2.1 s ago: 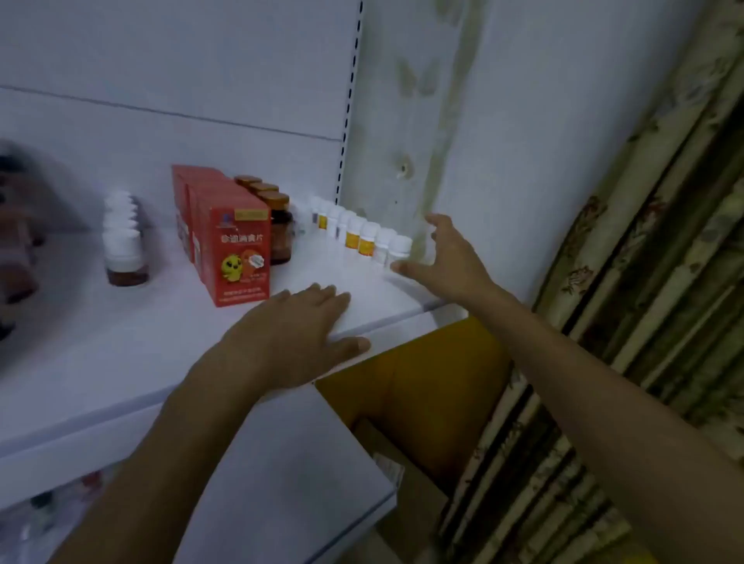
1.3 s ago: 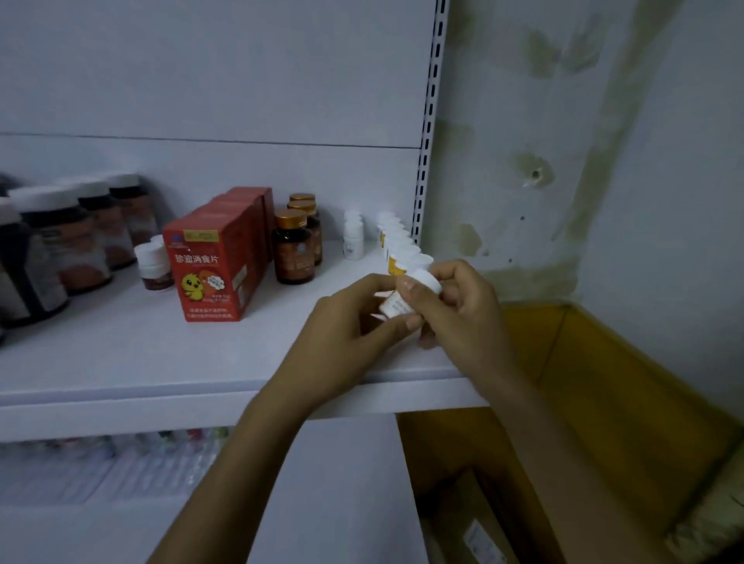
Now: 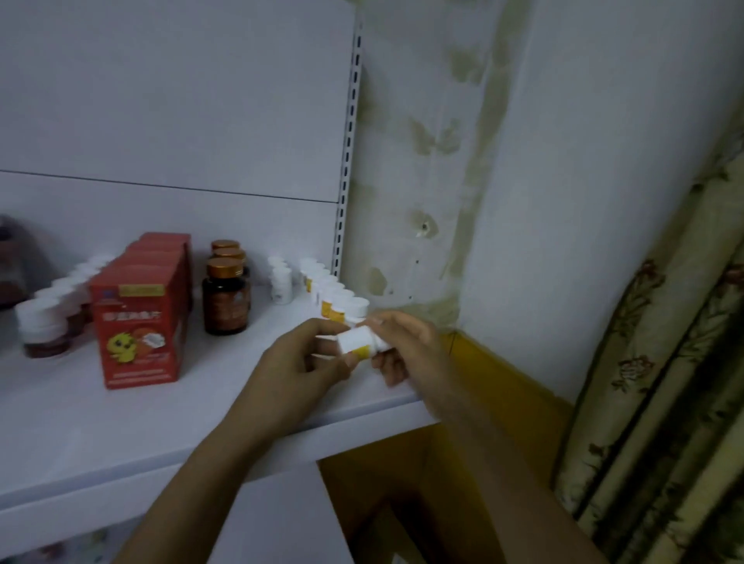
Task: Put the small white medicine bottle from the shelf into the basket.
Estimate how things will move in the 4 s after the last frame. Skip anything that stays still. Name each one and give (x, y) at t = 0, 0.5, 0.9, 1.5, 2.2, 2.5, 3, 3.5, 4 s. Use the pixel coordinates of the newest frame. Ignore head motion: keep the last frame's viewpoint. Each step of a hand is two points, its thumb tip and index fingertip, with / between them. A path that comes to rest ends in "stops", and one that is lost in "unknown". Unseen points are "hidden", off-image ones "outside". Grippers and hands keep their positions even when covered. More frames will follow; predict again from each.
small white bottle with yellow label: (363, 342) (358, 334) (350, 339) (350, 336) outside outside outside outside outside
left hand: (363, 360)/(356, 335) (349, 357)/(344, 330) (349, 358)/(340, 331) (342, 355)/(332, 323) outside outside outside outside outside
right hand: (365, 315)/(361, 331) (373, 332)/(360, 324) (364, 337)/(351, 311) (350, 350)/(353, 316) outside outside outside outside outside

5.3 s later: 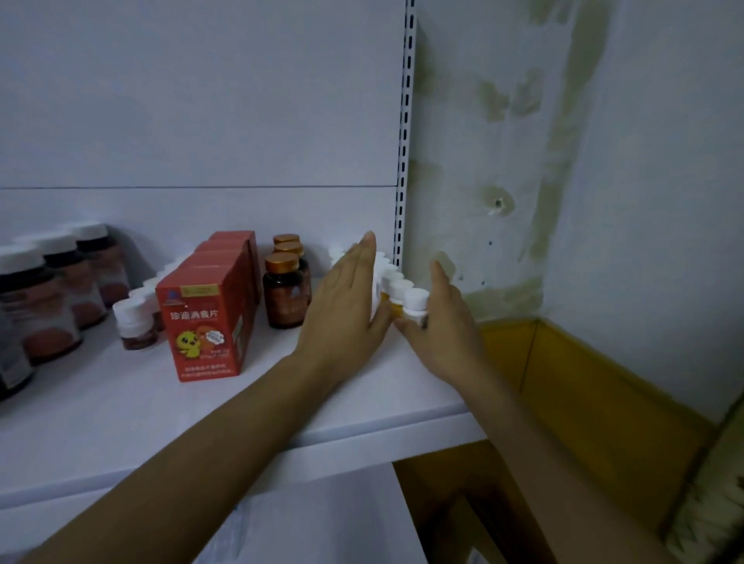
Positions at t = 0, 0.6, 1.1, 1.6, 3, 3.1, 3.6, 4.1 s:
small white bottle with yellow label: (415, 308) (417, 292) (422, 295) (421, 294) (417, 294) (415, 293) (423, 309) (408, 321)
left hand: (394, 298)/(371, 235) (409, 299)/(399, 259) (415, 313)/(415, 264) (418, 311)/(412, 272) (423, 311)/(412, 278) (420, 309)/(409, 279) (384, 280)/(382, 245) (378, 305)/(379, 273)
right hand: (389, 311)/(433, 257) (413, 291)/(428, 283) (436, 276)/(420, 289) (438, 283)/(420, 273) (431, 290)/(426, 261) (432, 291)/(429, 259) (424, 305)/(438, 271) (403, 306)/(426, 283)

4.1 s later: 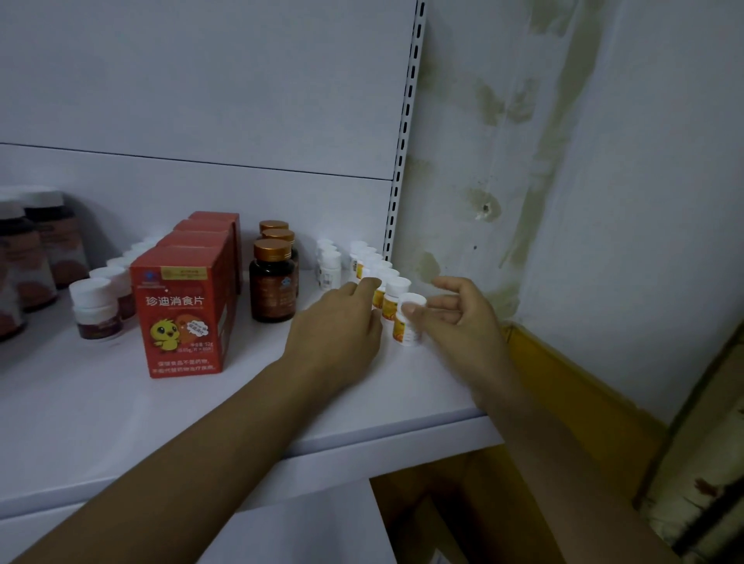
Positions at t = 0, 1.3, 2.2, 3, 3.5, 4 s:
small white bottle with yellow label: (394, 298) (447, 305) (451, 305) (434, 277) (395, 300) (396, 295)
left hand: (377, 300)/(378, 267) (450, 321)/(440, 283) (450, 321)/(439, 279) (412, 338)/(387, 307) (411, 338)/(397, 307) (396, 319)/(392, 304)
right hand: (404, 303)/(427, 280) (466, 312)/(436, 302) (472, 307)/(456, 286) (417, 251)/(443, 264) (377, 281)/(410, 291) (407, 246)/(412, 279)

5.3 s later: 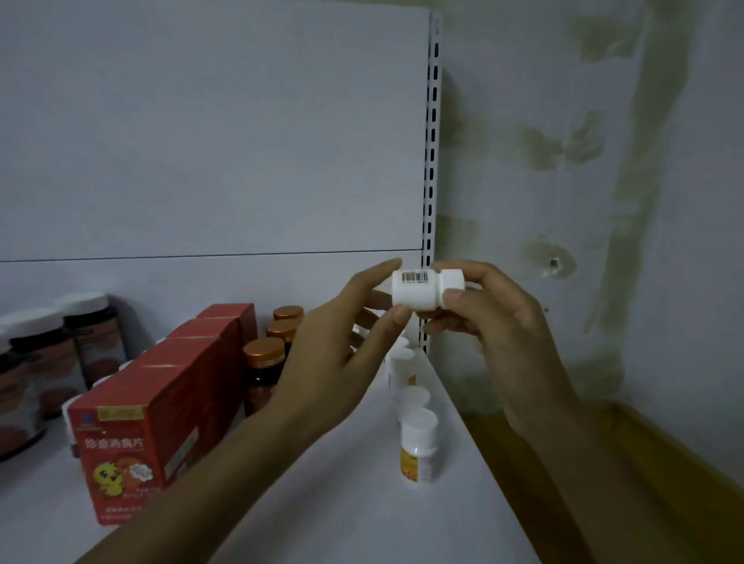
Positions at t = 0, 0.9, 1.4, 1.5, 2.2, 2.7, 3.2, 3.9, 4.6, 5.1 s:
small white bottle with yellow label: (427, 290) (424, 341) (408, 379) stops
small white bottle with yellow label: (402, 366) (402, 366) (402, 366) (402, 366) (397, 355) (411, 326) (413, 324) (407, 328) (427, 363) (399, 360)
left hand: (408, 306)/(405, 256) (415, 355)/(411, 323) (377, 373)/(390, 358) (380, 377)/(390, 360) (368, 360)/(378, 343) (395, 338)/(393, 298) (399, 344)/(389, 293) (395, 335)/(392, 303) (379, 377)/(389, 354) (377, 381)/(389, 360)
right hand: (444, 286)/(433, 270) (440, 331)/(446, 312) (411, 359)/(411, 356) (417, 356)/(412, 360) (376, 347)/(409, 348) (429, 318)/(426, 308) (442, 333)/(435, 301) (429, 341)/(436, 297) (422, 362)/(428, 335) (419, 339)/(416, 327)

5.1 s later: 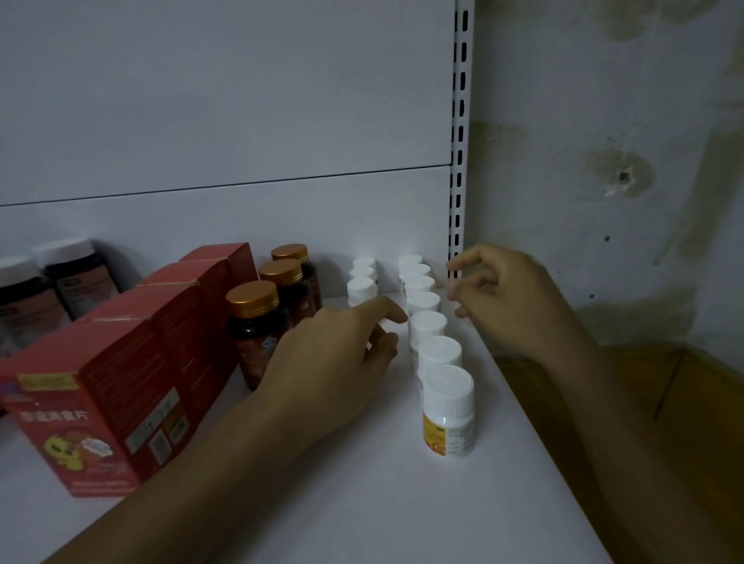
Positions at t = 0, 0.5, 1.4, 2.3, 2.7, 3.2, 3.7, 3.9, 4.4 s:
small white bottle with yellow label: (418, 285) (437, 247) (462, 254) (439, 288) (419, 285) stops
small white bottle with yellow label: (415, 272) (415, 272) (415, 272) (415, 272) (415, 272) (413, 270) (456, 271) (471, 277) (475, 276)
left hand: (394, 329)/(410, 304) (377, 259)/(378, 221) (422, 291)/(414, 228) (391, 272)/(394, 281) (387, 271)/(399, 285) (381, 253)/(381, 224) (437, 282)/(426, 222) (433, 291)/(424, 227) (448, 300)/(430, 234)
right hand: (447, 276)/(444, 262) (446, 215)/(447, 248) (482, 270)/(473, 228) (440, 301)/(441, 256) (428, 299)/(429, 273) (393, 256)/(435, 275) (495, 258)/(466, 259) (500, 273)/(483, 248) (485, 287)/(498, 237)

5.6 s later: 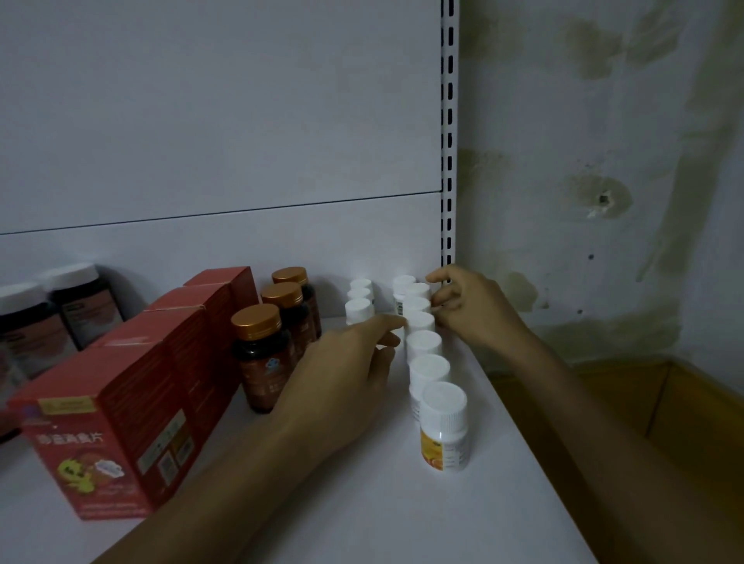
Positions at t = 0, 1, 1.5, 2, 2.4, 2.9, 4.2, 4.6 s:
small white bottle with yellow label: (403, 287) (412, 251) (442, 289) (435, 290) (441, 293) hidden hidden hidden
left hand: (390, 339)/(410, 301) (387, 280)/(374, 224) (421, 313)/(406, 246) (408, 296)/(406, 242) (408, 301)/(413, 251) unknown
right hand: (429, 309)/(425, 280) (433, 234)/(418, 239) (478, 280)/(466, 250) (461, 304)/(459, 262) (443, 303)/(454, 252) unknown

